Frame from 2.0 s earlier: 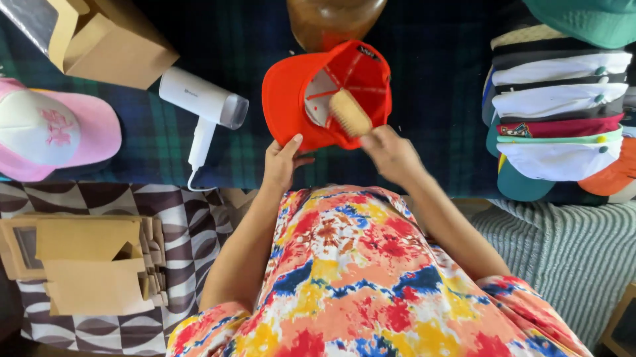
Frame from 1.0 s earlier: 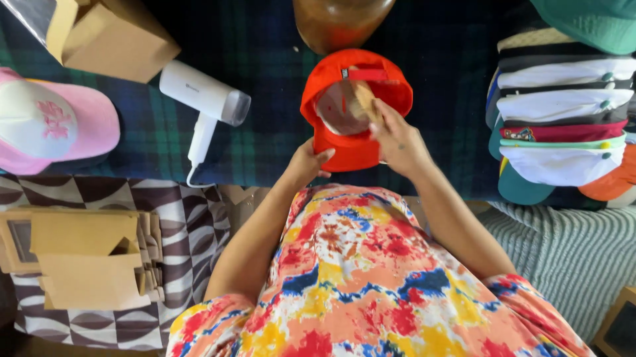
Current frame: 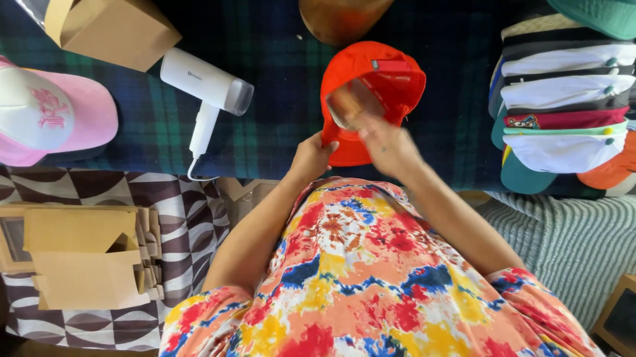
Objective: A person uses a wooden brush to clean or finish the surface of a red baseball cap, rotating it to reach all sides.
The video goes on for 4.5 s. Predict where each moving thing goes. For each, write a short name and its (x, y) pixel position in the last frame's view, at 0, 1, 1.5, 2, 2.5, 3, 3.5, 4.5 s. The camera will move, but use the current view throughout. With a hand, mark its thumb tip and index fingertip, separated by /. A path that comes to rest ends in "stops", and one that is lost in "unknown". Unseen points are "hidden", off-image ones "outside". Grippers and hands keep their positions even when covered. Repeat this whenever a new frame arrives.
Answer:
red baseball cap: (370, 99) (366, 95) (363, 106) (358, 103) (352, 108) (361, 100) (339, 98) (345, 90)
wooden brush: (352, 111) (341, 116) (380, 89) (347, 125) (386, 94) (379, 93) (343, 114) (365, 121)
left hand: (337, 141)/(329, 134) (331, 133)/(323, 126) (329, 136)/(324, 138) (317, 130)/(310, 134) (315, 115)/(306, 113) (356, 159)/(325, 107) (316, 137)/(309, 123) (313, 114)/(301, 101)
right hand: (354, 128)/(356, 118) (352, 129)/(348, 117) (390, 107)/(396, 103) (363, 134)/(359, 126) (398, 111)/(402, 105) (378, 104)/(384, 110) (350, 127)/(361, 128) (376, 140)/(386, 142)

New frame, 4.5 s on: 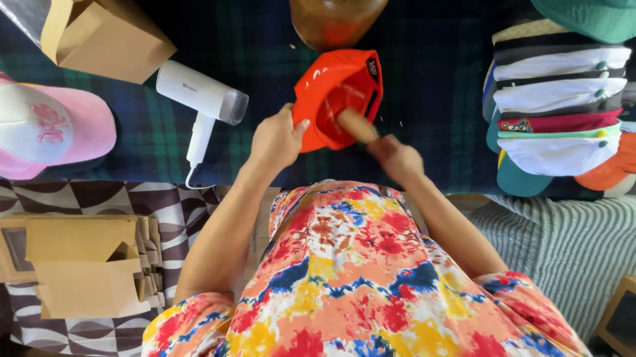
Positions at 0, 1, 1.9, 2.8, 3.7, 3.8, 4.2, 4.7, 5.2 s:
red baseball cap: (338, 99) (343, 102) (337, 102) (338, 85) (351, 78) (348, 80) (363, 109) (364, 128) (362, 129)
wooden brush: (360, 128) (374, 94) (374, 92) (360, 155) (357, 156) (390, 116) (336, 138) (361, 81) (371, 65)
left hand: (306, 123)/(295, 110) (314, 114)/(305, 101) (305, 111)/(296, 93) (309, 80)/(300, 76) (335, 49)/(327, 43) (319, 59)/(317, 50) (325, 144)/(321, 116) (331, 149)/(327, 131) (331, 154)/(323, 136)
right hand: (371, 146)/(381, 148) (375, 117)/(390, 122) (380, 113)/(392, 119) (384, 150)/(392, 150) (374, 168)/(383, 169) (404, 144)/(410, 148) (355, 152)/(363, 157) (372, 111)/(375, 120) (390, 91)/(387, 103)

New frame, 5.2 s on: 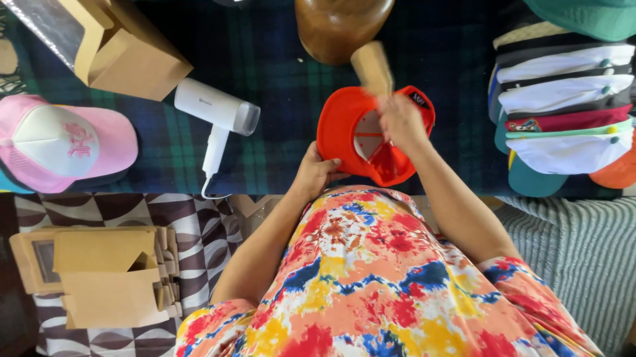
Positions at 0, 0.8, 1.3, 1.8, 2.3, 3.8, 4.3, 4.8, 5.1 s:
red baseball cap: (370, 136) (383, 131) (370, 138) (370, 124) (383, 134) (357, 120) (354, 28) (350, 12) (353, 52)
wooden brush: (376, 74) (333, 148) (390, 82) (345, 147) (363, 116) (420, 138) stops
left hand: (340, 161)/(332, 144) (346, 164)/(339, 146) (344, 162)/(334, 143) (321, 144)/(322, 135) (337, 119)/(339, 117) (306, 143)/(296, 108) outside outside outside
right hand: (395, 98)/(393, 110) (346, 159)/(366, 157) (393, 105)/(402, 119) (369, 158)/(374, 164) (382, 130)/(383, 138) (398, 108)/(381, 81) outside outside outside

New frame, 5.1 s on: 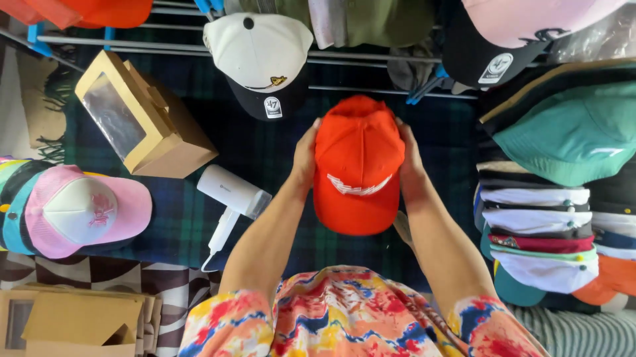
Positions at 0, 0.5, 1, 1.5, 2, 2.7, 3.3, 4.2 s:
red baseball cap: (358, 164) (356, 219) stops
left hand: (322, 119)/(329, 117) (309, 184)/(312, 178) (322, 237)/(319, 228) (340, 156)/(348, 165) (327, 162)/(344, 169) (315, 244)/(315, 239) (320, 254)/(320, 248) (325, 256)/(326, 251)
right hand: (393, 125)/(386, 124) (403, 188)/(394, 192) (374, 256)/(381, 230) (372, 171)/(366, 173) (361, 170)/(356, 170) (405, 219)/(406, 220) (345, 172)/(344, 170) (408, 250)/(417, 241)

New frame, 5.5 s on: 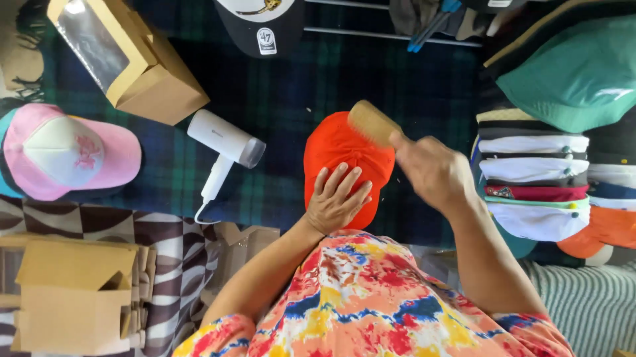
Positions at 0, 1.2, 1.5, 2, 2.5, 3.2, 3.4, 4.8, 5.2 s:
wooden brush: (378, 126) (390, 100) (385, 100) (406, 123) (415, 120) (390, 142) (402, 165) (363, 147) (386, 104)
left hand: (369, 197)/(371, 184) (370, 187)/(369, 183) (370, 191)/(369, 185) (370, 188)/(369, 184) (374, 190)/(371, 187) (318, 199)/(318, 198) (319, 198)/(319, 197) (348, 152)/(322, 164) (370, 113)/(347, 121)
right hand: (400, 157)/(395, 147) (408, 116)/(400, 103) (401, 118)/(398, 111) (415, 148)/(418, 129) (421, 149)/(425, 127) (399, 178)/(401, 159) (404, 178)/(402, 171) (349, 187)/(350, 172) (351, 186)/(350, 174)

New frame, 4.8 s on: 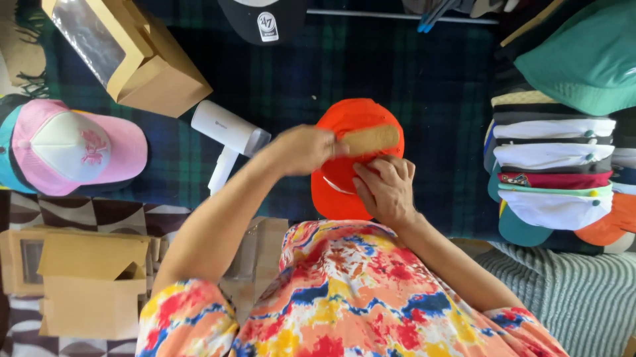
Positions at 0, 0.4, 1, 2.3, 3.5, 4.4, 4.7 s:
wooden brush: (366, 142) (389, 99) (387, 111) (301, 128) (303, 156) (300, 127) (338, 112)
left hand: (351, 145)/(325, 157) (375, 103)/(351, 111) (370, 111)/(345, 114) (291, 136)/(277, 143) (301, 180)/(305, 187) (291, 143)/(283, 150) (319, 141)/(311, 129)
right hand: (354, 180)/(354, 165) (356, 180)/(354, 167) (357, 179)/(355, 165) (359, 178)/(356, 167) (363, 125)/(377, 98) (388, 141)/(397, 119) (391, 140)/(402, 119)

